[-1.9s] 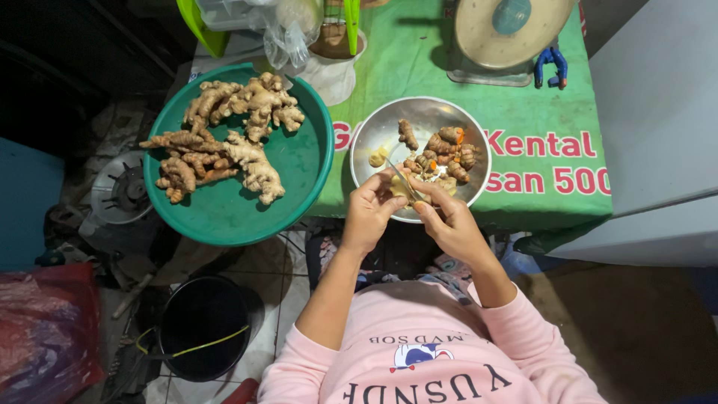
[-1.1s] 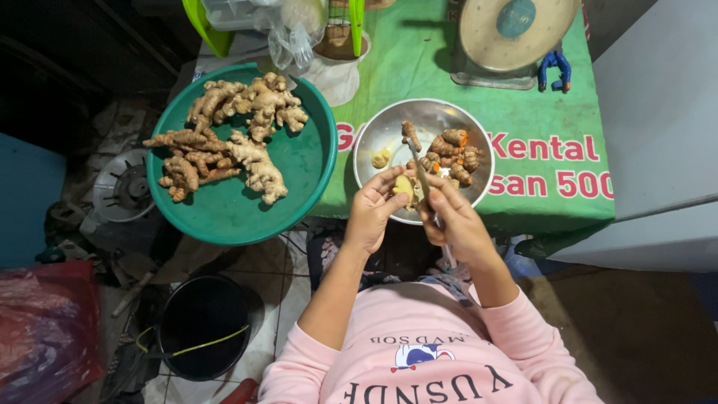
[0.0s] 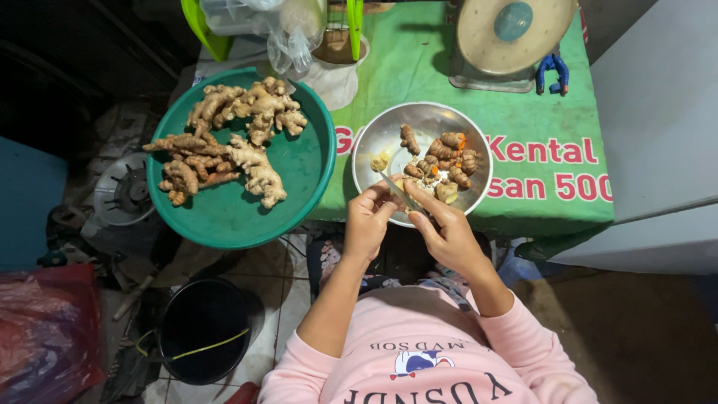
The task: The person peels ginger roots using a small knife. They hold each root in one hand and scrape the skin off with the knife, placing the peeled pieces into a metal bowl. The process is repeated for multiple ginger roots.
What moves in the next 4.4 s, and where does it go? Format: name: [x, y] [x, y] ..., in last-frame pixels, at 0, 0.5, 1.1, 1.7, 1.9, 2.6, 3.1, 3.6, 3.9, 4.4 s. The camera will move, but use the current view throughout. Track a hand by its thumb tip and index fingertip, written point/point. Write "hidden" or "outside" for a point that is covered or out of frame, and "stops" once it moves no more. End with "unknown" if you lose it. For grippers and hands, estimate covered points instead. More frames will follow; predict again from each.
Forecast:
small knife: [414, 206] [412, 203] [434, 195] [414, 204] [413, 203] [415, 206] [424, 200] [439, 193] [418, 210] [416, 205]
left hand: [397, 201]/[398, 177] [401, 198]/[403, 178] [401, 194]/[402, 174] [398, 195]/[396, 176] [398, 195]/[395, 182] [399, 195]/[393, 183] [385, 187]/[393, 179] [396, 196]/[390, 173] [399, 199]/[392, 170] [401, 200]/[392, 176]
right hand: [412, 214]/[408, 183] [411, 211]/[408, 189] [439, 192]/[422, 184] [413, 213]/[412, 181] [410, 211]/[412, 183] [414, 211]/[407, 190] [438, 195]/[425, 183] [436, 184]/[437, 175] [418, 220]/[418, 180] [417, 214]/[415, 180]

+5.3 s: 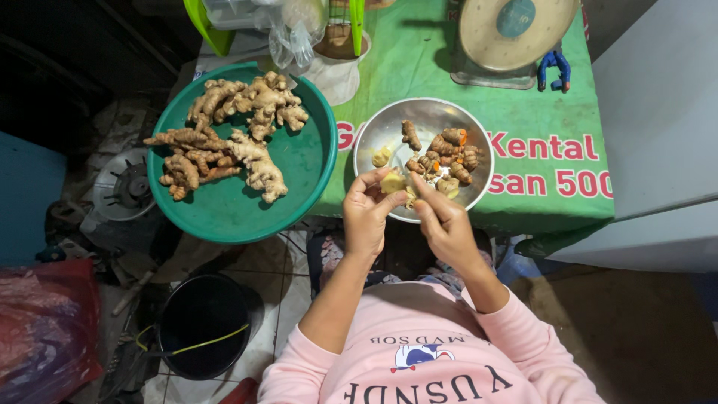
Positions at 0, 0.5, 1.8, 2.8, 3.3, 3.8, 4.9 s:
small knife: [416, 193] [425, 196] [418, 205] [441, 187] [416, 211] [412, 208] [416, 205]
right hand: [418, 206]/[415, 177] [424, 205]/[418, 171] [416, 213]/[409, 188] [438, 181]/[435, 155] [413, 220]/[409, 185] [413, 220]/[407, 189] [415, 214]/[409, 187]

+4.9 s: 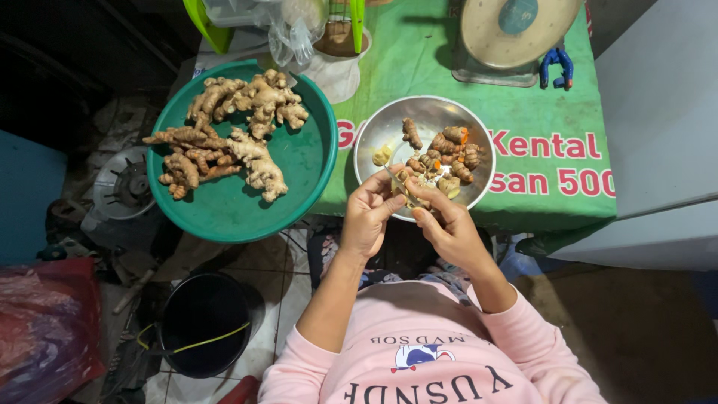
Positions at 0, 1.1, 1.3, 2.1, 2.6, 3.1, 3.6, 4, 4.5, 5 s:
small knife: [416, 203] [414, 206] [412, 205] [416, 203] [445, 188] [415, 204] [412, 200] [415, 202] [445, 183] [413, 209]
left hand: [404, 200]/[402, 167] [395, 193]/[389, 162] [396, 194]/[389, 162] [403, 198]/[392, 166] [394, 186]/[397, 166] [397, 195]/[394, 164] [398, 193]/[390, 169] [399, 196]/[390, 173] [391, 187]/[403, 162] [401, 195]/[399, 167]
right hand: [415, 213]/[409, 185] [416, 218]/[415, 179] [411, 220]/[408, 184] [415, 212]/[410, 181] [447, 175]/[433, 170] [417, 217]/[412, 183] [412, 213]/[409, 186] [416, 213]/[410, 184] [442, 180]/[443, 151] [416, 222]/[412, 186]

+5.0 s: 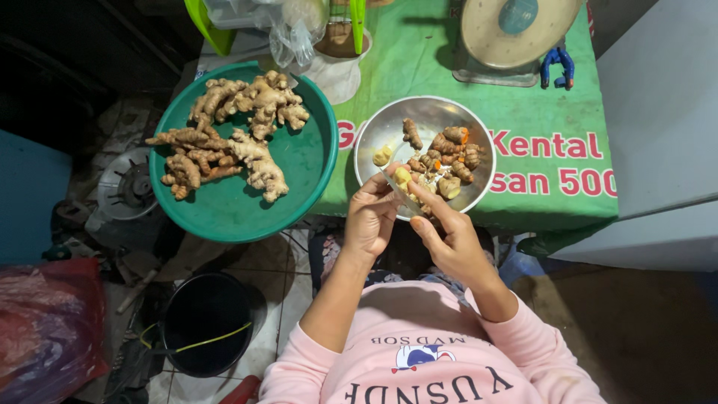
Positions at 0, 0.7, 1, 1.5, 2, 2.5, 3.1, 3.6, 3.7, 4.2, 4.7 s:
small knife: [412, 209] [416, 202] [421, 207] [431, 197] [419, 197] [412, 199] [417, 204] [413, 197] [420, 201] [444, 188] [417, 201]
right hand: [415, 221]/[411, 185] [415, 215]/[413, 184] [423, 214]/[416, 184] [443, 195]/[426, 177] [420, 209]/[419, 172] [413, 211]/[410, 184] [418, 216]/[410, 187] [413, 207]/[409, 185] [420, 203]/[411, 184] [446, 177]/[434, 169] [416, 210]/[419, 171]

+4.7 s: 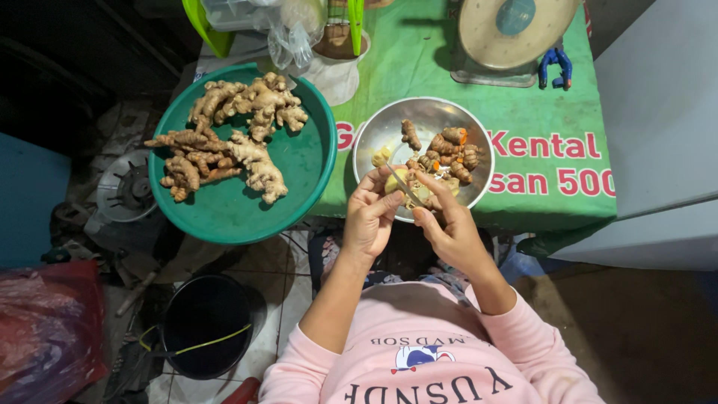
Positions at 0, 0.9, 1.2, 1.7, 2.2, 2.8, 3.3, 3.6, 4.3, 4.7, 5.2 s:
small knife: [417, 202] [413, 197] [415, 192] [446, 193] [409, 213] [410, 208] [422, 207] [441, 193] [413, 206] [418, 208] [417, 200]
right hand: [416, 211]/[419, 172] [413, 206]/[417, 168] [415, 203]/[412, 172] [443, 182]/[437, 159] [412, 226]/[408, 191] [410, 222]/[406, 196] [428, 211]/[416, 194] [442, 196]/[435, 172] [415, 219]/[410, 191] [417, 219]/[411, 187] [417, 209]/[412, 182]

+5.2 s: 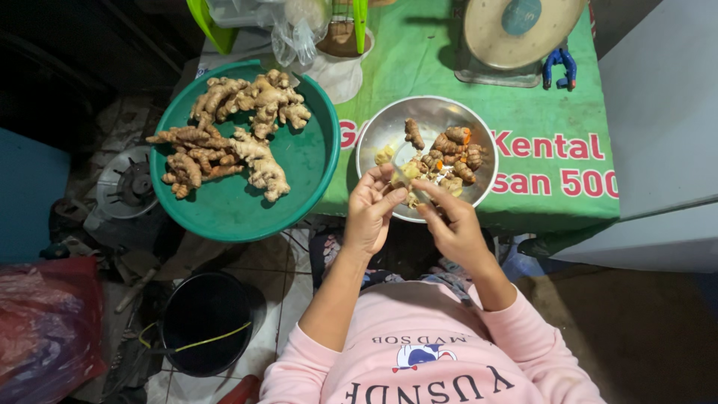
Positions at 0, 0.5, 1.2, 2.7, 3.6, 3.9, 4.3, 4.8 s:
small knife: [420, 198] [450, 181] [417, 207] [444, 199] [422, 206] [427, 204] [424, 202] [445, 186]
left hand: [401, 191]/[392, 167] [399, 192]/[402, 164] [402, 197]/[401, 167] [397, 182]/[405, 167] [413, 199]/[413, 166] [414, 197]/[415, 167] [411, 195]/[413, 166] [410, 195]/[408, 167]
right hand: [420, 207]/[415, 180] [451, 176]/[444, 161] [417, 219]/[411, 189] [453, 191]/[437, 178] [426, 219]/[422, 189] [427, 216]/[423, 185] [426, 213]/[421, 183] [446, 186]/[436, 164]

